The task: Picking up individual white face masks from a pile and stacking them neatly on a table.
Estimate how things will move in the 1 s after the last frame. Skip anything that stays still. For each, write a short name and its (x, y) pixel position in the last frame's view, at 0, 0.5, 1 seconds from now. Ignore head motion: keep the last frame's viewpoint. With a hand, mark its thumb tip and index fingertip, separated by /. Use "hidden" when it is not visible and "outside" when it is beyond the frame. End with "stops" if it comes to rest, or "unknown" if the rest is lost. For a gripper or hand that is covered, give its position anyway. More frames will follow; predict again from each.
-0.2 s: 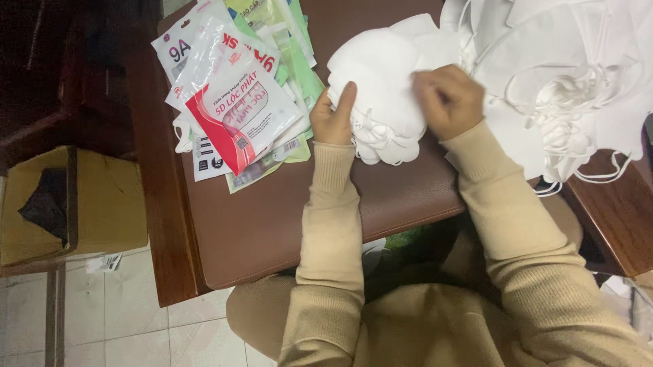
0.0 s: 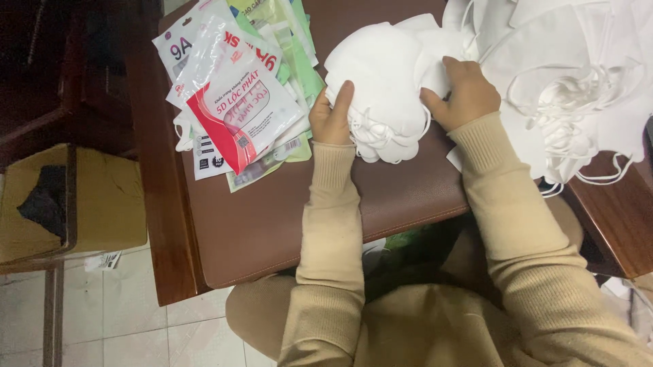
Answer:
single white face mask: (441, 55) (446, 49) (421, 50)
right hand: (424, 90)/(445, 58) (447, 67)/(449, 60) (445, 69)/(447, 58)

